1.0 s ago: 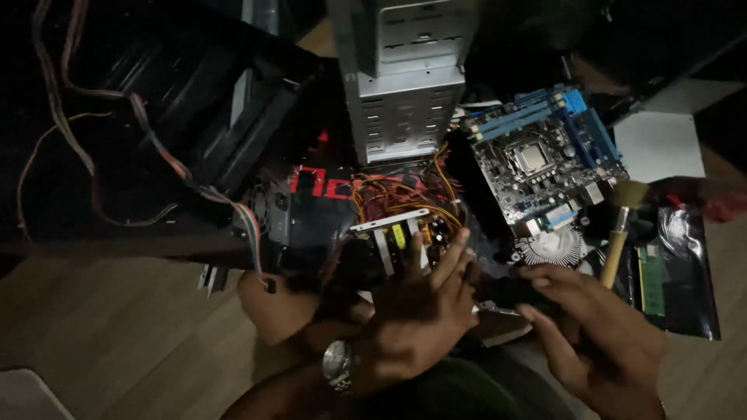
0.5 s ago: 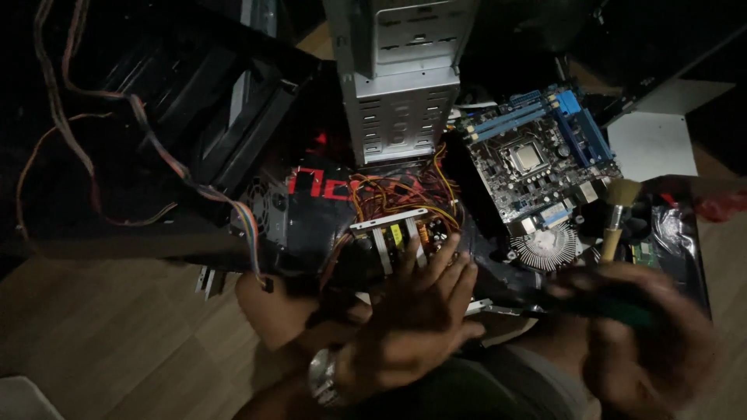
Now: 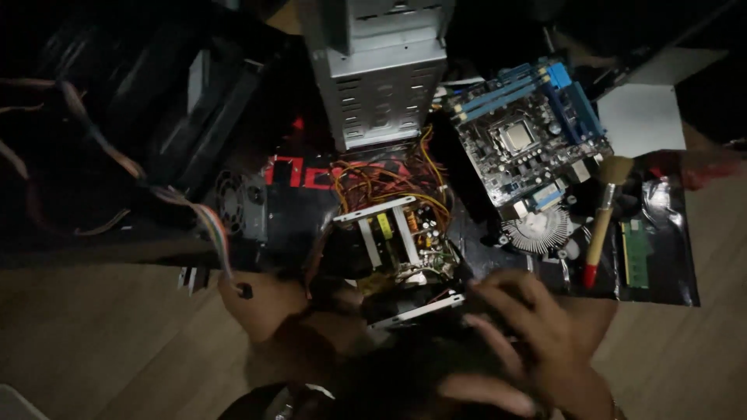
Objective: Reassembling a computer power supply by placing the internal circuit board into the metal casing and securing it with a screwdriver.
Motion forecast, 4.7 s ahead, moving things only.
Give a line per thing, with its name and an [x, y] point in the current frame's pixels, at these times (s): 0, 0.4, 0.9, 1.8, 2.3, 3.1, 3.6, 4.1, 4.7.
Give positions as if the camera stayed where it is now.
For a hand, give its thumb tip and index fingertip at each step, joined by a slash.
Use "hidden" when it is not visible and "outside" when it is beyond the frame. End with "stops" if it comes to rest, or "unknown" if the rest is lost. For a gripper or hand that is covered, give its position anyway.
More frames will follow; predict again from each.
open power supply with circuit board and wires: [391, 259] [388, 260] [396, 270] [380, 300] [383, 304] [397, 257] [380, 254] [373, 246] [376, 244]
green-handled screwdriver: [547, 282] [517, 274] [486, 266] [489, 268] [483, 261] [509, 261] [508, 270] [491, 295] hidden
left hand: [405, 413]/[366, 408] [427, 339]/[406, 276] [415, 337]/[403, 296] [352, 378]/[363, 335] [338, 382]/[382, 339] [324, 283]/[363, 268] [454, 305]/[432, 264] [425, 291]/[434, 271] [413, 297]/[431, 257]
right hand: [470, 321]/[474, 284] [458, 325]/[455, 298] [464, 267]/[463, 237] [462, 263]/[457, 259] [455, 267]/[452, 250] [473, 262]/[476, 248] [470, 265]/[471, 250] [464, 286]/[462, 252] [469, 293]/[459, 283]

